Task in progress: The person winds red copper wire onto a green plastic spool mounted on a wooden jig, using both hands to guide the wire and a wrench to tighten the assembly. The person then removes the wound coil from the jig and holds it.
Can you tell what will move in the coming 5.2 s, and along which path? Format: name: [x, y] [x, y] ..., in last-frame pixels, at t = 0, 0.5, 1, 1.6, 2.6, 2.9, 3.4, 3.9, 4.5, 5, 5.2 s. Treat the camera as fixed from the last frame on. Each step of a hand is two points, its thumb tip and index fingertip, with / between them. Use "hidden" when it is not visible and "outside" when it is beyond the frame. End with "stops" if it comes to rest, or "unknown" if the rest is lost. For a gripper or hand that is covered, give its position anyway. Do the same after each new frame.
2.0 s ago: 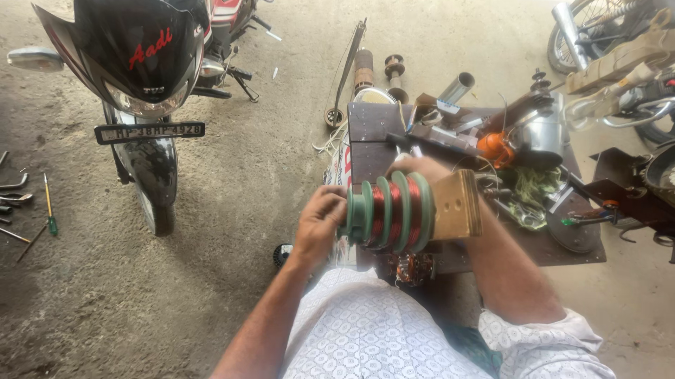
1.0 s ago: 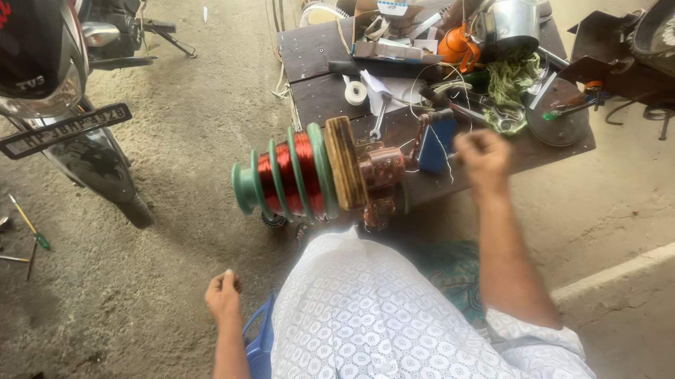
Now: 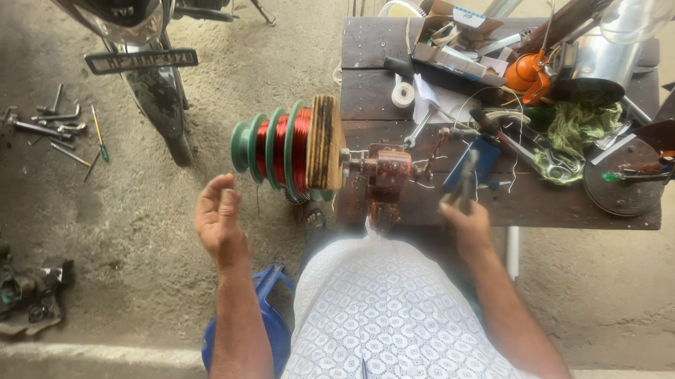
green spool wound with red copper wire: [274, 149] [274, 149] [274, 149] [276, 141] [289, 150] [294, 148] [273, 142] [252, 144] stops
dark-handled pliers: [464, 184] [357, 207] [332, 218] [333, 213] [354, 212] [360, 208] [442, 256] [415, 187] [419, 191] stops
silver open-ended wrench: [419, 128] [419, 128] [419, 128] [419, 128] [419, 128] [419, 128] [419, 128] [419, 128] [415, 109] [484, 124] [499, 170]
left hand: [232, 187]/[227, 174] [217, 176]/[223, 171] [208, 198]/[211, 189] [282, 196]/[302, 165] [296, 197]/[306, 170] [302, 198]/[310, 161] [281, 197]/[276, 164] [268, 245]/[269, 233] [306, 283]/[307, 277] [328, 264]/[329, 256] [339, 255]/[342, 242]
right hand: [445, 207]/[444, 206] [343, 268]/[345, 240] [304, 262]/[325, 207] [311, 247]/[315, 209] [349, 282]/[346, 247] [339, 258]/[342, 219] [411, 263]/[412, 256] [423, 170]/[422, 164] [412, 142]/[404, 129] [501, 115]/[512, 113] [534, 153]/[547, 149]

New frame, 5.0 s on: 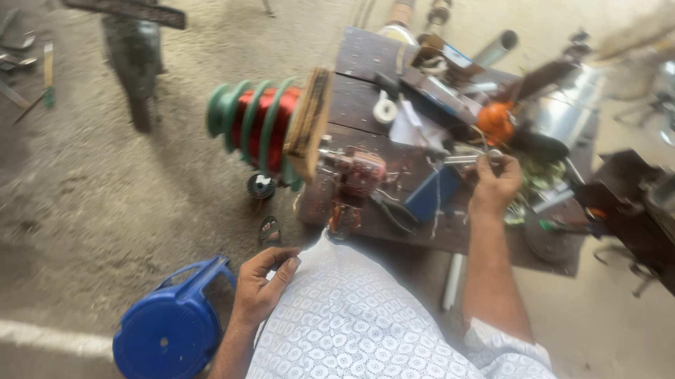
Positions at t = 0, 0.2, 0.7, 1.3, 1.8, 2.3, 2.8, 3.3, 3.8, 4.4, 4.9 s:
green spool wound with red copper wire: [253, 124] [253, 124] [253, 124] [253, 124] [253, 124] [253, 124] [249, 116] [243, 97] [255, 105] [245, 104] [252, 120]
dark-handled pliers: [394, 213] [394, 213] [394, 213] [394, 213] [394, 213] [394, 213] [394, 213] hidden hidden [388, 226] [396, 222]
silver open-ended wrench: [464, 160] [473, 200] [314, 231] [193, 148] [206, 196] [224, 199] [191, 126] hidden hidden hidden hidden
left hand: [295, 262]/[297, 255] [309, 254]/[313, 242] [319, 248]/[332, 230] [216, 145]/[233, 151] [226, 189]/[237, 198] [248, 206]/[257, 203] [239, 136]/[254, 141] [244, 123]/[259, 117] [268, 143]/[283, 127] [253, 125]/[276, 117] [262, 134]/[269, 132]
right hand: [481, 155]/[490, 155] [506, 191]/[518, 189] [346, 241]/[358, 229] [274, 223]/[281, 215] [233, 242]/[250, 234] [251, 232]/[257, 224] [243, 232]/[258, 224] [247, 210]/[258, 207] [273, 202]/[286, 199] [375, 227]/[386, 227] [376, 230]/[387, 223]

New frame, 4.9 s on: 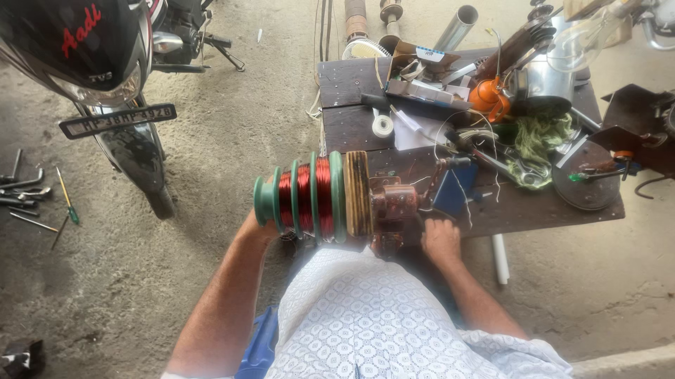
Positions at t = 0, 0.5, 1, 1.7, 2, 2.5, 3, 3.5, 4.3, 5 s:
green spool wound with red copper wire: [301, 197] [297, 183] [322, 171] [324, 174] [334, 176] [327, 183] [306, 183] [304, 206] [301, 205] [302, 181]
dark-handled pliers: [435, 217] [453, 244] [387, 247] [384, 262] [385, 245] [375, 245] [369, 242] [397, 259] [396, 260] [400, 192]
left hand: [304, 198]/[307, 193] [315, 190]/[324, 184] [315, 199]/[337, 189] [325, 194]/[345, 187] [326, 193]/[346, 188] [325, 189]/[343, 187] [317, 186]/[335, 187] [327, 180]/[344, 179] [328, 191]/[344, 185] [295, 178]/[320, 165]
right hand: [421, 232]/[428, 222] [448, 252]/[445, 244] [399, 310]/[373, 272] [376, 308]/[365, 279] [375, 293]/[373, 270] [366, 282]/[365, 260] [362, 282]/[368, 266] [386, 273]/[381, 247] [387, 281]/[384, 254] [453, 229]/[408, 196]

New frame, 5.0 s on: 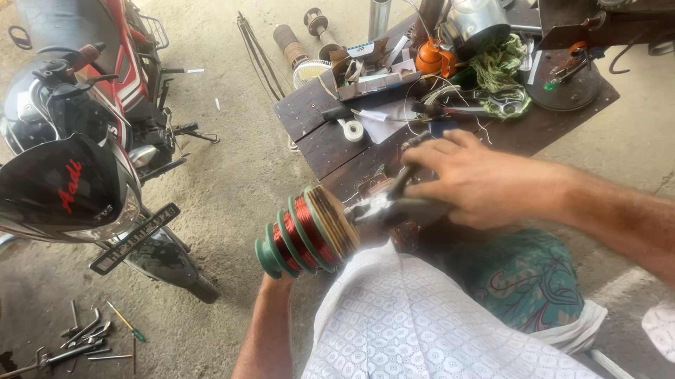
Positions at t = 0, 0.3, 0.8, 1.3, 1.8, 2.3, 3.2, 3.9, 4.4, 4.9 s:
green spool wound with red copper wire: [295, 238] [295, 238] [291, 241] [289, 242] [283, 242] [287, 242] [281, 241] [293, 235] stops
dark-handled pliers: [392, 200] [389, 190] [385, 194] [391, 204] [378, 191] [383, 199] [476, 175] [438, 191] stops
left hand: [295, 231]/[313, 206] [296, 228]/[309, 207] [294, 227]/[304, 209] [292, 227]/[301, 211] [293, 227]/[300, 214] [295, 229]/[301, 217] [295, 226]/[300, 218] [300, 227]/[304, 221] stops
right hand: [456, 213]/[401, 199] [449, 199]/[396, 185] [396, 174]/[394, 154] [450, 213]/[420, 208] [424, 189]/[403, 184] [439, 210]/[405, 200] [456, 182]/[461, 175] [451, 167]/[452, 164] [347, 212]/[351, 218] [352, 212]/[355, 212]

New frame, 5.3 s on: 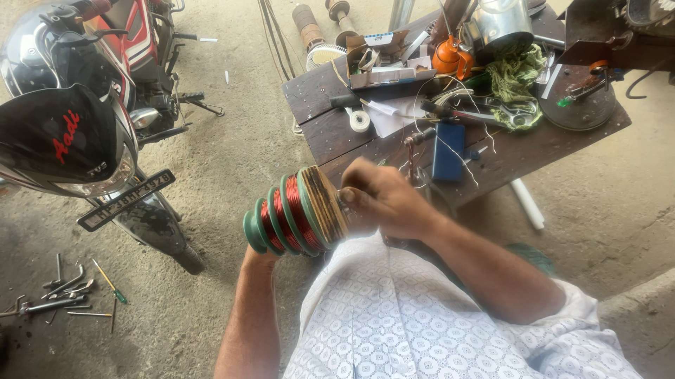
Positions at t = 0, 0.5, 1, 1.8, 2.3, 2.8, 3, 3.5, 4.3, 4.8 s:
green spool wound with red copper wire: [283, 218] [278, 220] [281, 218] [282, 219] [282, 218] [274, 221] [268, 221] [267, 218] [278, 218] [273, 220]
small metal nut: [343, 197] [341, 199] [358, 188] hidden hidden hidden hidden hidden [416, 210] [416, 210]
left hand: [286, 215]/[290, 207] [282, 217]/[284, 209] [282, 217]/[284, 209] [288, 217]/[291, 210] [287, 215]/[291, 209] [294, 217]/[299, 210] [286, 217]/[291, 210] [284, 213]/[289, 206] [293, 222]/[299, 214] [271, 222]/[281, 220]
right hand: [339, 205]/[342, 204] [344, 206]/[339, 197] [362, 199]/[356, 180] [348, 218]/[341, 196] [342, 214]/[338, 191] [400, 200]/[396, 182] [444, 185]/[447, 173] [401, 205]/[402, 197] [440, 187]/[441, 182] [379, 243]/[375, 217]

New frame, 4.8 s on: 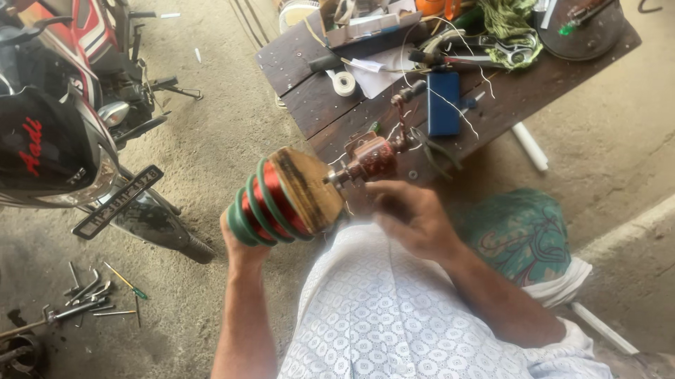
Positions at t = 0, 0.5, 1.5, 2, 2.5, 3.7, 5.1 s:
green spool wound with red copper wire: [262, 206] [239, 215] [251, 213] [285, 192] [267, 199] [273, 201] [286, 204]
wooden jig plate with holes: [308, 189] [301, 191] [311, 180] [311, 180] [309, 171] [326, 168] [336, 158]
left hand: [260, 208]/[271, 205] [260, 245]/[267, 250] [414, 237]/[406, 226] [256, 241]/[258, 229] [220, 200]/[247, 172] [225, 203]/[247, 177] [249, 206]/[266, 183]
right hand: [376, 217]/[369, 191] [352, 238]/[324, 180] [430, 190]/[426, 198] [439, 152]/[444, 145] [294, 242]/[306, 202] [316, 228]/[330, 186] [302, 247]/[314, 211]

